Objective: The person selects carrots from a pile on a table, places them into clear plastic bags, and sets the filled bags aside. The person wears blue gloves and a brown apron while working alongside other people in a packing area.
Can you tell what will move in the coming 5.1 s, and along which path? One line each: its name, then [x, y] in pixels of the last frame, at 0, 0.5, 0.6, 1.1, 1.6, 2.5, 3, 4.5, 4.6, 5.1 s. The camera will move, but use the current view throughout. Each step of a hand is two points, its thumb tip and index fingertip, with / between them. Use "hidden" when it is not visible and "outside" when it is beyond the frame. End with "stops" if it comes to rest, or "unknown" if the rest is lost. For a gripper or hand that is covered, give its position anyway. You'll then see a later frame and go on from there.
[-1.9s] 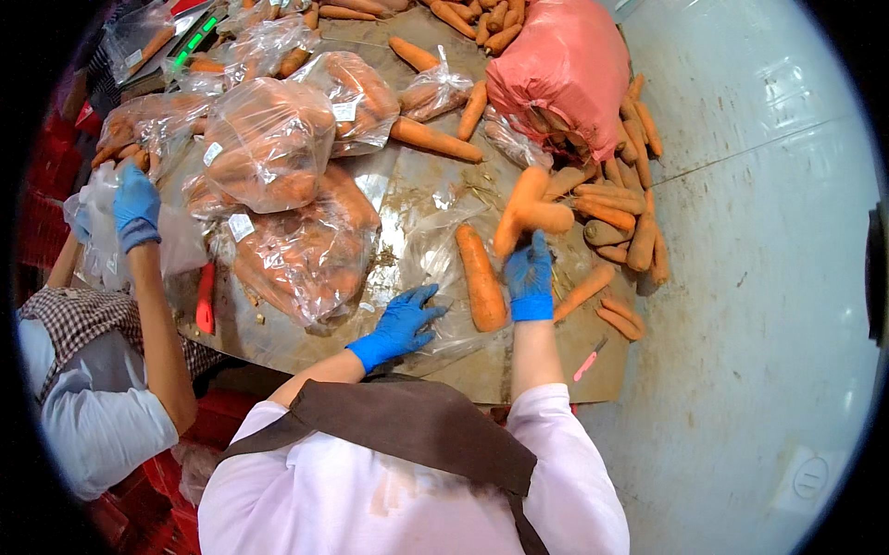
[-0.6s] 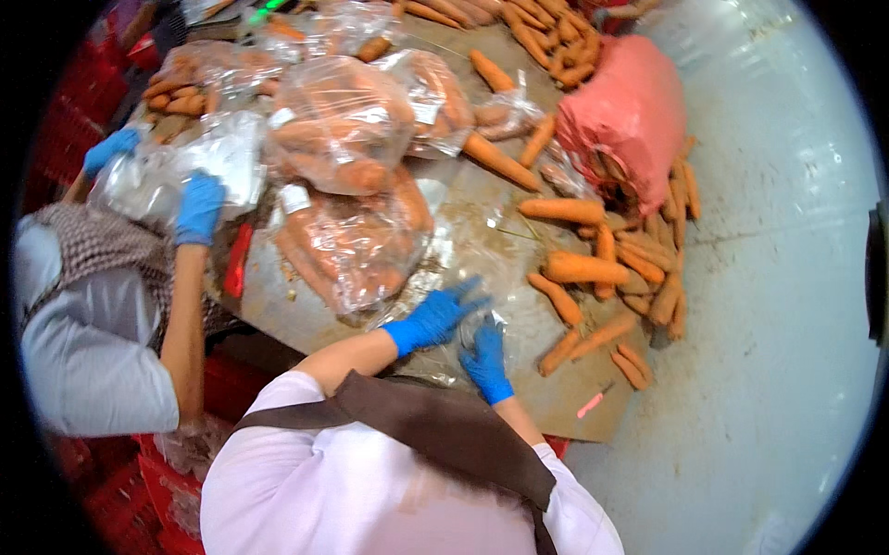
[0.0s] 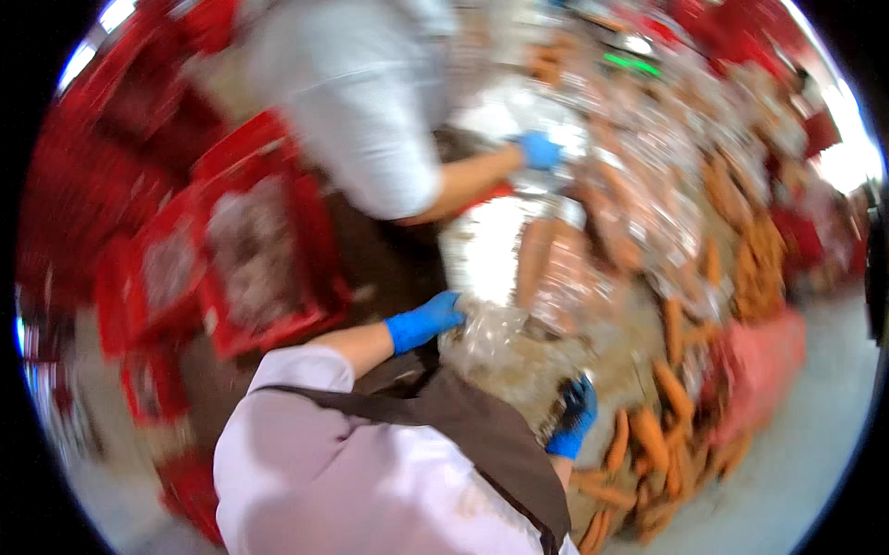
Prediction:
crumpled clear plastic bag: [483, 333] [259, 263] [263, 248] stops
stack of flat plastic bags: hidden hidden hidden hidden [699, 282] [652, 375] [643, 451] [652, 463] stops
clear labelled bag of carrots: [681, 247] [681, 247] [681, 247] [681, 247] [681, 247] [681, 247] [681, 247] [689, 271] [688, 288] [600, 379]
left hand: [463, 320]/[479, 308] [260, 272]/[246, 276] [285, 287]/[274, 277] [524, 285]/[535, 257] [596, 326]/[620, 306] [516, 281]/[530, 254] [517, 288]/[533, 260] [512, 294]/[524, 265] stops
right hand: [582, 386]/[582, 375] [582, 378]/[577, 373] [579, 376]/[574, 372] [598, 372]/[594, 364] [647, 367]/[649, 343] [662, 409]/[664, 402] [587, 462]/[585, 441] [705, 274]/[720, 273] [707, 292]/[728, 291] [631, 404]/[641, 402]

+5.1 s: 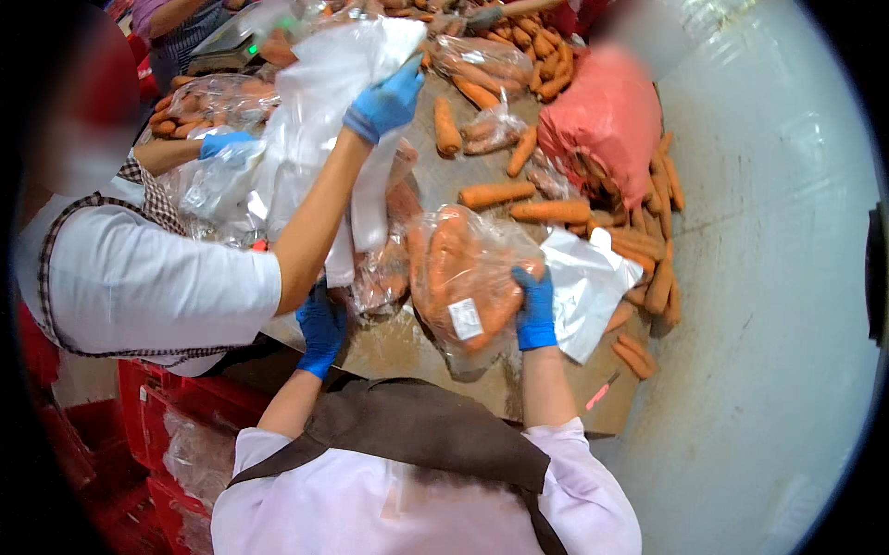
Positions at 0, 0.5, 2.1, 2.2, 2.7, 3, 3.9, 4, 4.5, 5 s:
clear labelled bag of carrots: [468, 284] [472, 297] [485, 303] [488, 302] [485, 295] [467, 311] [468, 311] [470, 302] [475, 292] [481, 296]
left hand: [338, 304]/[328, 286] [467, 254]/[479, 235] [479, 272]/[477, 256] [483, 279]/[485, 258] [455, 323]/[447, 317] [387, 334]/[393, 326] [420, 353]/[415, 312] [420, 343]/[415, 304] [420, 330]/[417, 294] [436, 345]/[442, 334]
right hand: [515, 271]/[524, 257] [487, 308]/[515, 277] [519, 253]/[512, 241] [518, 251]/[512, 239] [540, 248]/[539, 240] [533, 265]/[533, 254] [471, 341]/[513, 316] [474, 332]/[516, 310] [482, 314]/[519, 293] [488, 338]/[516, 310]

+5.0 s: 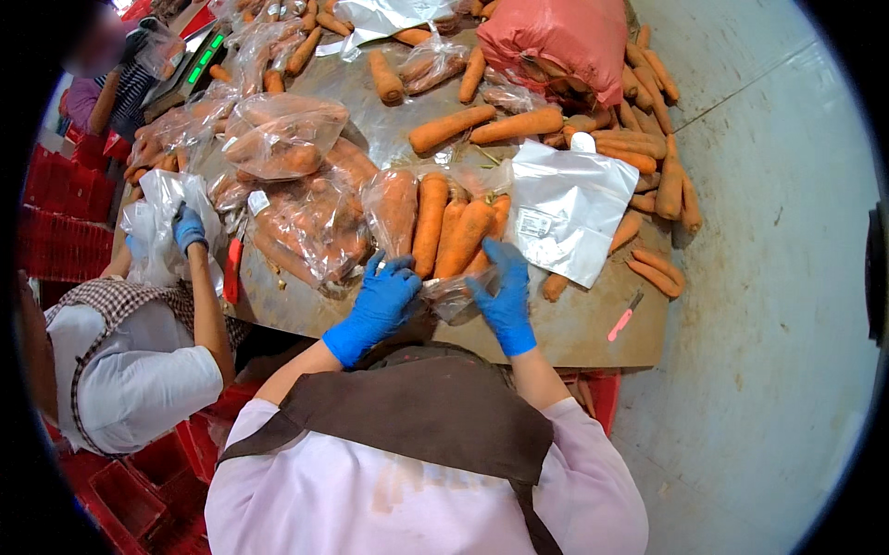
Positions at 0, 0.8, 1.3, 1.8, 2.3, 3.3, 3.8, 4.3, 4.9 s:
large carrot with stem stub: [464, 239] [464, 239] [464, 239] [464, 239] [464, 239] [522, 229] [458, 277] [447, 272] [468, 256]
left hand: [413, 297]/[415, 284] [406, 288]/[399, 285] [370, 213]/[374, 196] [376, 190]/[384, 180] [382, 176]/[381, 163] [438, 283]/[440, 252] [431, 281]/[465, 303] [426, 275]/[460, 295] [465, 254]/[462, 257]
right hand: [468, 279]/[491, 242] [478, 310]/[481, 305] [513, 232]/[508, 220] [475, 164]/[472, 163] [500, 157]/[502, 146] [549, 234]/[537, 210] [540, 247]/[521, 215] [487, 253]/[508, 214] [502, 222]/[493, 220]

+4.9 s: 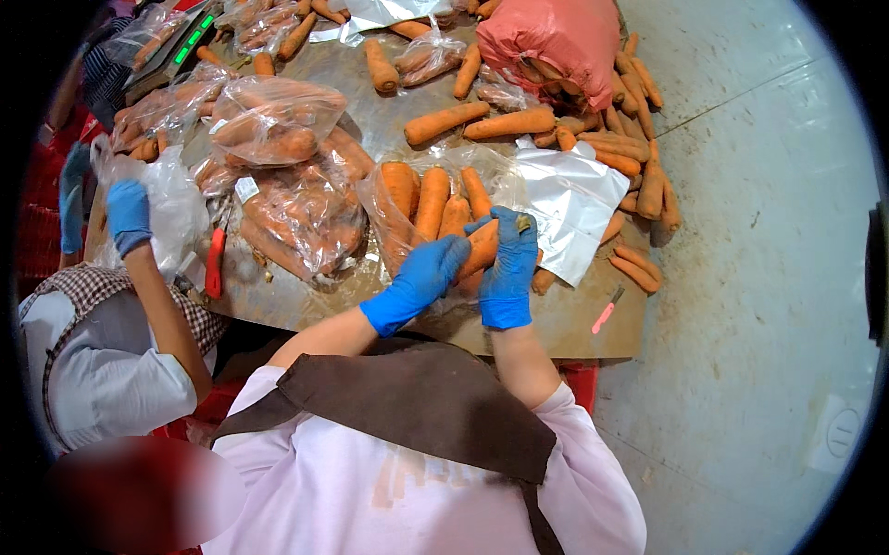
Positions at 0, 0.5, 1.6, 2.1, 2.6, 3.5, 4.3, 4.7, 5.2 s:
clear labelled bag of carrots: [431, 208] [431, 208] [439, 222] [432, 224] [432, 224] [459, 171] [466, 163] stops
large carrot with stem stub: [481, 247] [469, 239] [557, 285] [490, 249] [369, 272] [432, 202] [394, 227] [386, 239] [386, 239]
medium orange carrot: [491, 266] [491, 266] [491, 266] [491, 266] [518, 307] hidden [489, 251] [461, 272] [460, 289]
left hand: [464, 247]/[458, 251] [449, 273]/[442, 250] [423, 291]/[427, 279] [408, 290]/[407, 264] [381, 289]/[376, 266] [444, 224]/[428, 199] [408, 275]/[395, 235] [448, 309]/[440, 262] [435, 314]/[434, 269]
right hand: [506, 215]/[495, 214] [523, 216]/[494, 191] [593, 266]/[568, 250] [508, 232]/[502, 212] [502, 328]/[533, 295] [487, 207]/[516, 181] [492, 247]/[484, 216] [481, 253]/[477, 222] [539, 240]/[505, 248]

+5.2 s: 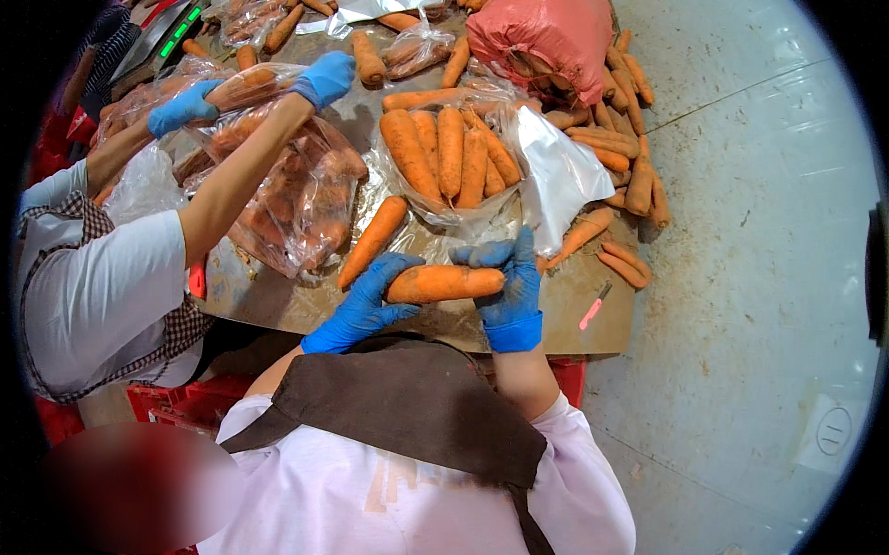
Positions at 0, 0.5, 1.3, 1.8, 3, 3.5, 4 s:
stack of flat plastic bags: [558, 176] [558, 176] [558, 176] [558, 176] [589, 248] [578, 252] [582, 250]
medium orange carrot: [444, 284] [441, 286] [394, 260] [384, 268] [371, 259] [382, 257] [386, 273]
single clear plastic bag: hidden hidden hidden hidden hidden [555, 256] [527, 243]
left hand: [419, 310]/[419, 264] [406, 292]/[432, 303] [395, 302]/[373, 268] [381, 308]/[354, 273] [366, 293]/[339, 268] [366, 283]/[347, 254] [514, 265]/[517, 260]
right hand: [524, 236]/[489, 244] [524, 236]/[486, 232] [453, 240]/[440, 246] [580, 176]/[593, 183] [583, 278]/[610, 274] [562, 263]/[554, 254] [515, 251]/[510, 237]

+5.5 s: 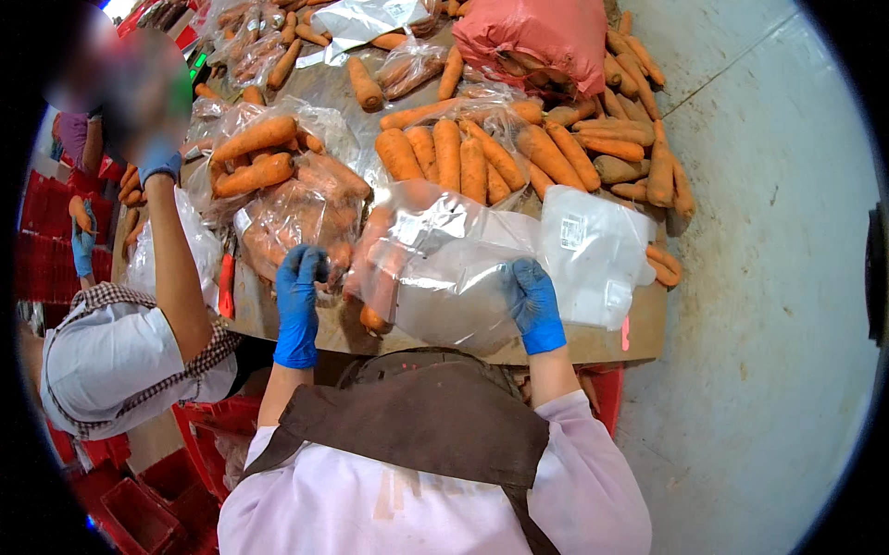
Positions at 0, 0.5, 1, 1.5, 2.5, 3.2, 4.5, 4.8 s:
carrot with thin root tail: [447, 155] [447, 155] [447, 155] [447, 155] [447, 162] [488, 266] [475, 275] [470, 276]
single clear plastic bag: [438, 271] [457, 268] [433, 285] [436, 262] [393, 315] [456, 349] stops
left hand: [327, 256]/[334, 257] [401, 278]/[398, 281] [398, 271]/[393, 263] [356, 251]/[338, 226] [341, 323]/[332, 299] [446, 290]/[460, 281] [456, 316]/[443, 265] [459, 323]/[440, 269]
right hand: [517, 261]/[509, 267] [520, 271]/[514, 274] [504, 259]/[502, 261] [541, 240]/[552, 260] [462, 174]/[483, 157] [536, 256]/[506, 207] [501, 243]/[500, 223] [503, 246]/[496, 215]

